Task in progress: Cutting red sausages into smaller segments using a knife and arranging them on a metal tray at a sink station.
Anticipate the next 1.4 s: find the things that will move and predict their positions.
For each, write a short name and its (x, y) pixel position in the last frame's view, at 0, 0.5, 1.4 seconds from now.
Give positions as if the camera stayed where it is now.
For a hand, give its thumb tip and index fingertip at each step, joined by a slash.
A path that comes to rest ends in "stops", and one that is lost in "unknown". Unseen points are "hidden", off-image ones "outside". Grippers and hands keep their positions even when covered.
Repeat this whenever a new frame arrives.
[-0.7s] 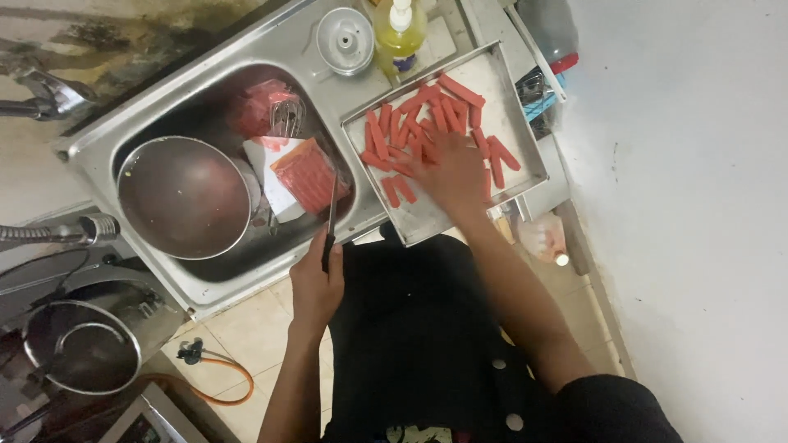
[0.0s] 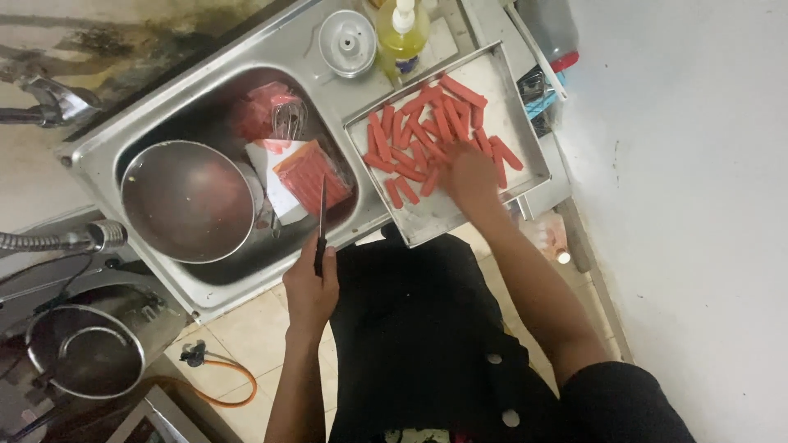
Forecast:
red sausage: hidden (494, 145) (505, 173)
right hand: (448, 158)/(448, 157) (477, 166)/(485, 156) (418, 147)/(421, 133)

